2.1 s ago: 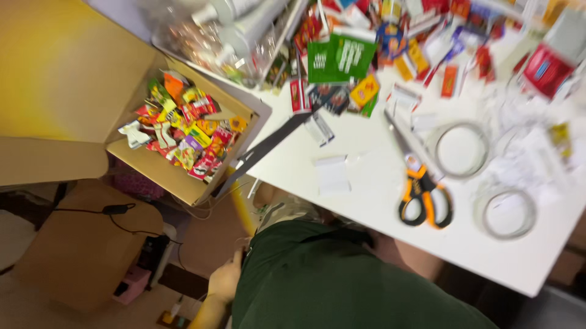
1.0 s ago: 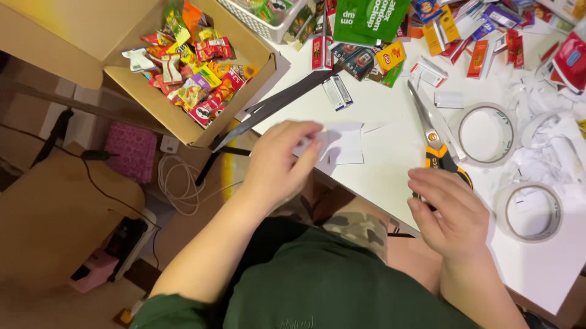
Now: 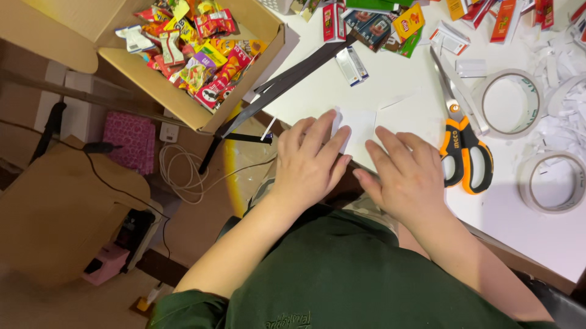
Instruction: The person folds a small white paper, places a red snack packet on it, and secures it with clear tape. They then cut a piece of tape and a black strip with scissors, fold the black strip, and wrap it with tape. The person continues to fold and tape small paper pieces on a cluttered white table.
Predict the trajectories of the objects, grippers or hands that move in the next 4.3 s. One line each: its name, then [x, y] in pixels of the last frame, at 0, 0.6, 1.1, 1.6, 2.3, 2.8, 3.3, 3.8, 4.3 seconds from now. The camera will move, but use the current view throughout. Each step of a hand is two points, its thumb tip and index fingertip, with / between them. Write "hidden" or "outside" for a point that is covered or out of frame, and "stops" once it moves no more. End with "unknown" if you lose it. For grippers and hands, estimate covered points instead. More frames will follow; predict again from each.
small paper snack packet, red front and white back: [357, 133] [358, 112] [354, 123] [352, 123] [338, 121] [338, 117] [356, 123] [367, 114] [375, 128]
left hand: [347, 153]/[345, 129] [343, 148]/[351, 128] [345, 158]/[355, 139] [355, 147]/[350, 117] [367, 140]/[355, 117] [372, 135]/[363, 116] [363, 129]/[360, 112] [358, 128]/[358, 125] [371, 133]/[369, 134]
right hand: [358, 167]/[368, 141] [353, 160]/[367, 128] [354, 142]/[354, 115] [354, 146]/[358, 113] [367, 151]/[365, 119] [374, 153]/[377, 114] [387, 133]/[402, 88] [394, 120]/[408, 94] [383, 133]/[386, 120]

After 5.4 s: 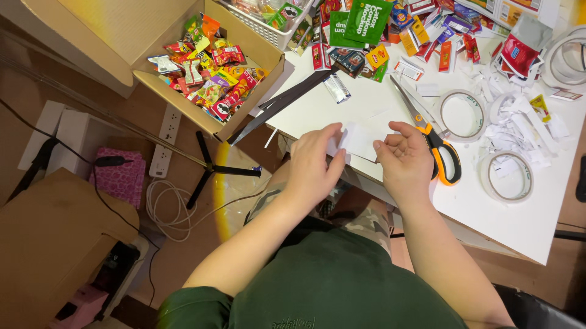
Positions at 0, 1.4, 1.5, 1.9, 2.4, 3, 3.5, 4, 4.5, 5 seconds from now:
small paper snack packet, red front and white back: [359, 141] [354, 149] [353, 149] [363, 146] [366, 144] [364, 149] [348, 146] [340, 144] [359, 139] [358, 137]
wider white tape roll: [462, 114] [462, 114] [462, 114] [462, 114] [462, 114] [462, 114] [443, 106] [438, 104] [449, 115] [455, 108]
left hand: [342, 151]/[340, 127] [348, 162]/[340, 145] [348, 166]/[335, 139] [351, 178]/[353, 148] [350, 175]/[353, 145] [355, 170]/[352, 149] [341, 168]/[336, 149] [332, 160]/[329, 154] [350, 166]/[351, 152] [350, 166]/[349, 147]
right hand: [376, 145]/[391, 126] [369, 145]/[367, 138] [366, 146]/[365, 140] [380, 141]/[378, 134] [416, 133]/[419, 118] [449, 126]/[445, 117] [426, 129]/[424, 118] [425, 118]/[423, 106] [428, 142]/[435, 130] [440, 134]/[448, 124]

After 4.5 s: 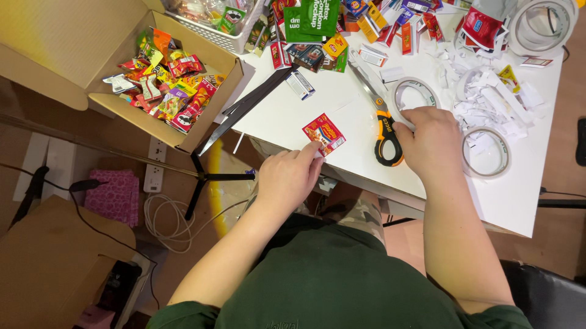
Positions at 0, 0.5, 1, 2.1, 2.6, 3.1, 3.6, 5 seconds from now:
small paper snack packet, red front and white back: [323, 134] [321, 132] [321, 132] [314, 127] [314, 127] [279, 133] [253, 132] [252, 173]
wider white tape roll: [415, 99] [418, 91] [412, 95] [335, 147] [356, 136] [365, 80] [322, 151] [322, 151]
thin white tape roll: [485, 152] [485, 152] [485, 152] [485, 152] [485, 152] [485, 152] [485, 152] [294, 103]
left hand: [318, 162]/[318, 147] [317, 162]/[315, 143] [317, 159]/[314, 142] [321, 152]/[318, 132] [317, 148]/[318, 136] [295, 163]/[291, 147] [274, 164]/[268, 148] [282, 166]/[269, 140]
right hand: [397, 128]/[403, 115] [406, 119]/[413, 108] [435, 103]/[431, 102] [385, 131]/[364, 129] [401, 130]/[383, 120] [365, 111]/[369, 96] [347, 97]/[348, 78] [302, 124]/[318, 89]

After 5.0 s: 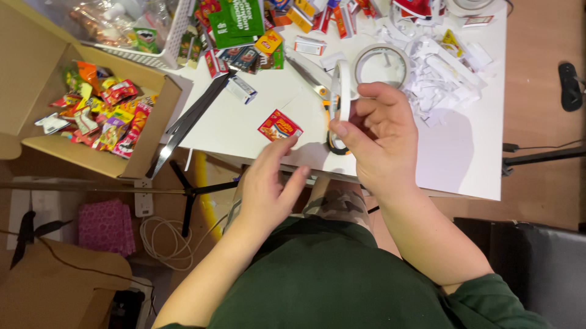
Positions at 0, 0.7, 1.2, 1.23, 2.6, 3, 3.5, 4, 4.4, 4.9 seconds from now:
small paper snack packet, red front and white back: [280, 129] [280, 129] [280, 129] [280, 129] [343, 180] stops
thin white tape roll: [340, 105] [335, 149] [347, 144] [348, 145] [389, 132] [383, 132] [377, 134] [375, 133] [375, 132] [372, 129]
left hand: [306, 167]/[295, 138] [303, 182]/[301, 160] [307, 177]/[295, 147] [309, 176]/[299, 149] [337, 217]/[340, 192] [327, 211]/[335, 190] stops
right hand: [335, 126]/[358, 90] [312, 184]/[314, 167] [351, 169]/[328, 162] [346, 172]/[330, 163] [348, 154]/[363, 143] [346, 155]/[358, 144] [341, 161]/[351, 148] [341, 161]/[350, 149] [341, 161]/[349, 149] [341, 160]/[345, 149]

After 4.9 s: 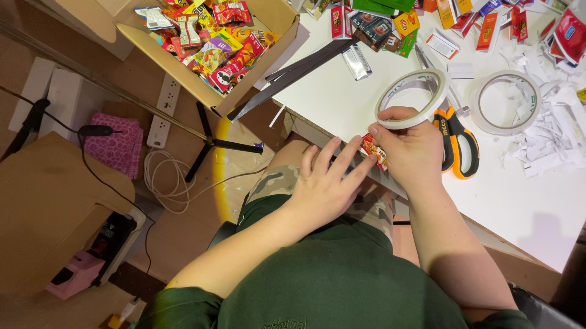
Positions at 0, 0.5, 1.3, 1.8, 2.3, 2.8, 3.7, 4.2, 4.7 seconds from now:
small paper snack packet, red front and white back: [375, 151] [381, 147] [378, 147] [377, 148] [379, 149] [379, 148] [339, 134] [336, 126] [330, 121]
thin white tape roll: [411, 98] [428, 91] [420, 86] [419, 86] [400, 79] [420, 85] [400, 100] [393, 110] [393, 110]
orange and black scissors: [445, 111] [445, 111] [445, 111] [445, 111] [445, 111] [445, 111] [445, 111] [452, 112] [456, 117]
left hand: [357, 181]/[373, 156] [357, 169]/[374, 157] [361, 170]/[372, 157] [365, 174]/[372, 157] [364, 173]/[372, 156] [369, 157]/[379, 142] [327, 136]/[331, 131] [338, 146]/[322, 128] [329, 137]/[325, 126]
right hand: [377, 127]/[383, 117] [387, 118]/[395, 108] [382, 116]/[389, 105] [380, 117]/[387, 105] [376, 123]/[388, 104] [381, 114]/[387, 104] [367, 117]/[379, 115] [454, 139]/[455, 121] [449, 151]/[459, 120]

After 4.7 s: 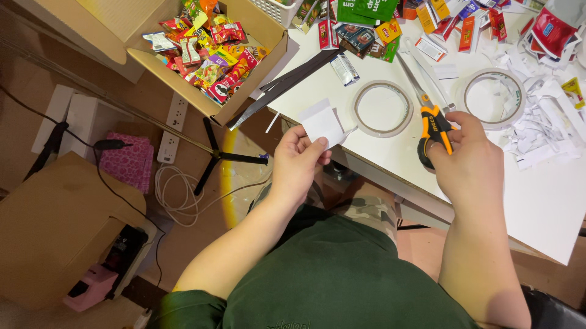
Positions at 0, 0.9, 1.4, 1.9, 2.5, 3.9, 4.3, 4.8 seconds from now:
small paper snack packet, red front and white back: [322, 125] [313, 117] [304, 115] [307, 113] [315, 118] stops
orange and black scissors: [429, 110] [367, 187] [358, 190] [363, 193] [361, 193] [355, 186] stops
left hand: [323, 140]/[319, 130] [313, 132]/[308, 123] [306, 128]/[300, 120] [308, 129]/[298, 116] [315, 134]/[306, 122] stops
right hand: [437, 146]/[445, 117] [378, 232]/[364, 191] [371, 225]/[359, 198] [380, 223]/[362, 212] [374, 221]/[360, 213] [366, 213]/[355, 209] [364, 213]/[355, 210] [363, 213]/[352, 204]

